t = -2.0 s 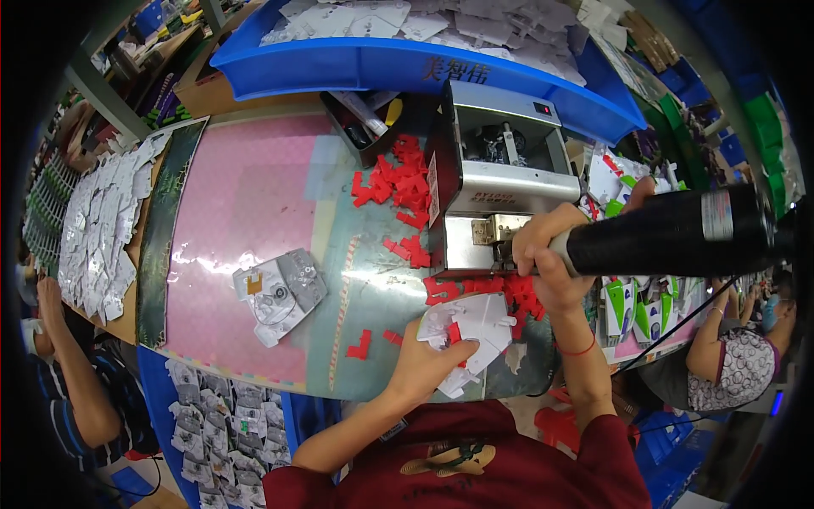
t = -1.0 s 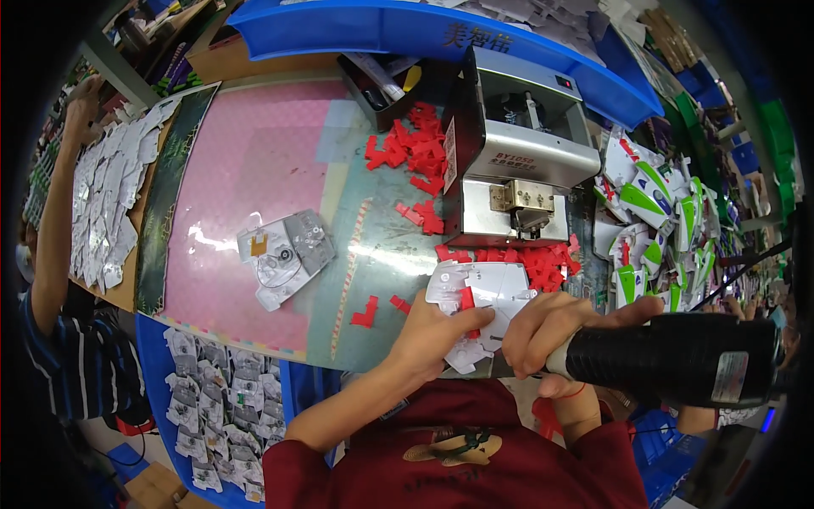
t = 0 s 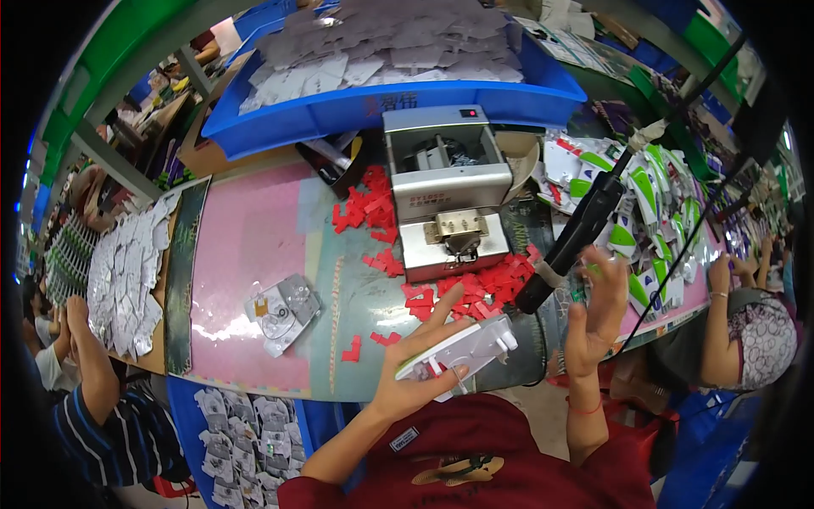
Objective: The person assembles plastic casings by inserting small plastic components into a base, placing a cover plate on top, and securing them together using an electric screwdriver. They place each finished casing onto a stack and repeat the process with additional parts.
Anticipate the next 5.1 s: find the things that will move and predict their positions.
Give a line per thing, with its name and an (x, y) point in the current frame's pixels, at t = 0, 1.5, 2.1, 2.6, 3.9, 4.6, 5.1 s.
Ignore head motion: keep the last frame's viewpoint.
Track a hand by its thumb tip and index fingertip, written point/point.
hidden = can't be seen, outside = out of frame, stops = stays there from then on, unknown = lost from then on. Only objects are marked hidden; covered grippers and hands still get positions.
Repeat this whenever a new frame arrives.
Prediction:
white and grey casing base: (284, 313) (284, 313) (284, 313) (282, 317) (405, 331) (359, 325) (378, 326)
left hand: (463, 375)/(468, 320) (466, 374)/(473, 339) (263, 363)/(271, 356) (286, 353)/(280, 332) (428, 373)/(426, 356) (372, 360)/(380, 326) (396, 364)/(396, 324)
right hand: (574, 298)/(618, 250) (717, 202)/(724, 190) (603, 325)/(602, 319) (517, 354)/(496, 354) (436, 422)/(436, 415) (518, 351)/(510, 342) (491, 339)/(472, 325)

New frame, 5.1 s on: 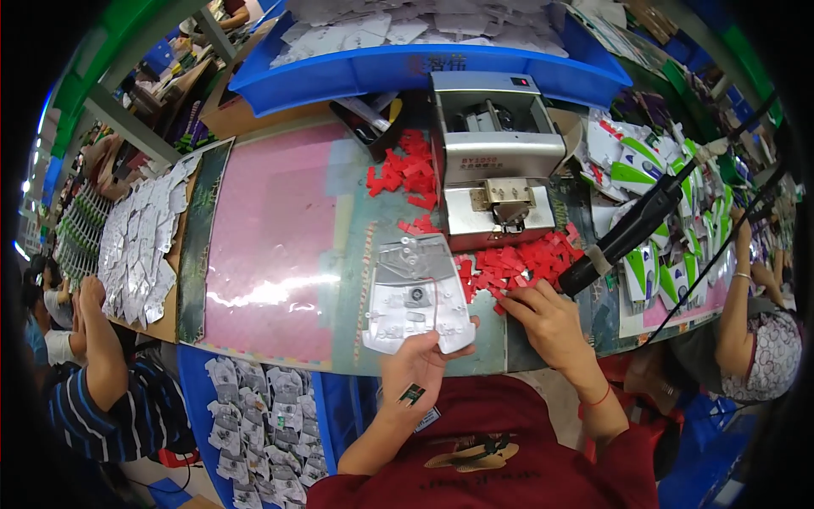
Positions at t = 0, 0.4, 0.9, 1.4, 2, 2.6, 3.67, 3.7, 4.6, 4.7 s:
white and grey casing base: (416, 295) (427, 302) (423, 311) (427, 318) (397, 339) (404, 400) (466, 402) (466, 401) (468, 342) (464, 339)
red plastic lever piece: (505, 302) (513, 310) (453, 318) (449, 320) (415, 350) (407, 412) (459, 414) (460, 413) (462, 358) (459, 357)
red plastic lever piece: hidden hidden hidden hidden hidden (417, 312) (445, 394) (446, 393) (459, 324) (455, 321)
left hand: (431, 337)/(431, 295) (454, 340)/(432, 307) (451, 346)/(440, 329) (456, 354)/(450, 337) (401, 370)/(383, 348) (391, 411)/(398, 386) (448, 399)/(459, 374) (449, 398)/(459, 372) (447, 346)/(457, 311) (442, 344)/(452, 309)
right hand: (525, 318)/(508, 302) (532, 325)/(528, 317) (481, 341)/(468, 333) (481, 354)/(466, 333) (431, 382)/(416, 370) (438, 323)/(445, 315) (460, 382)/(455, 375) (461, 383)/(456, 375) (475, 199)/(449, 179) (495, 100)/(481, 80)

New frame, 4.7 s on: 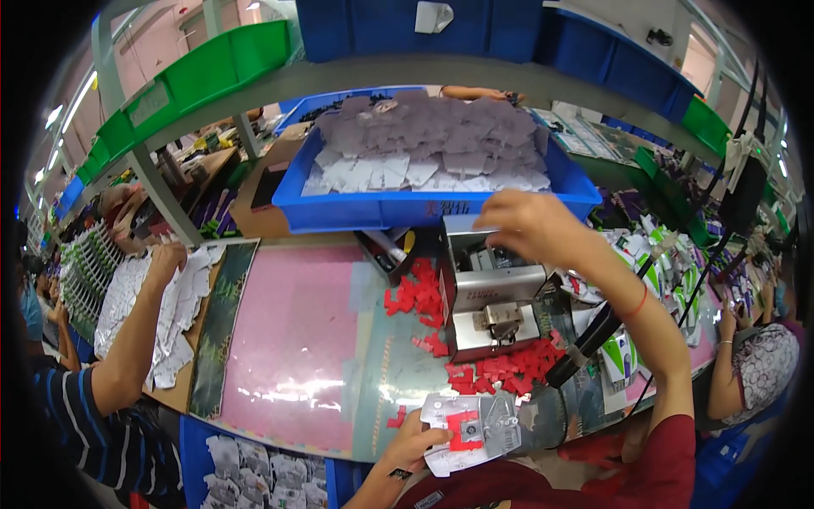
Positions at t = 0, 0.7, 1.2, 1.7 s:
white cover plate: hidden (538, 179) (553, 159) (553, 291)
right hand: (494, 244)/(484, 228) (543, 182)/(551, 181) (566, 162)/(570, 161) (568, 270)/(562, 260)

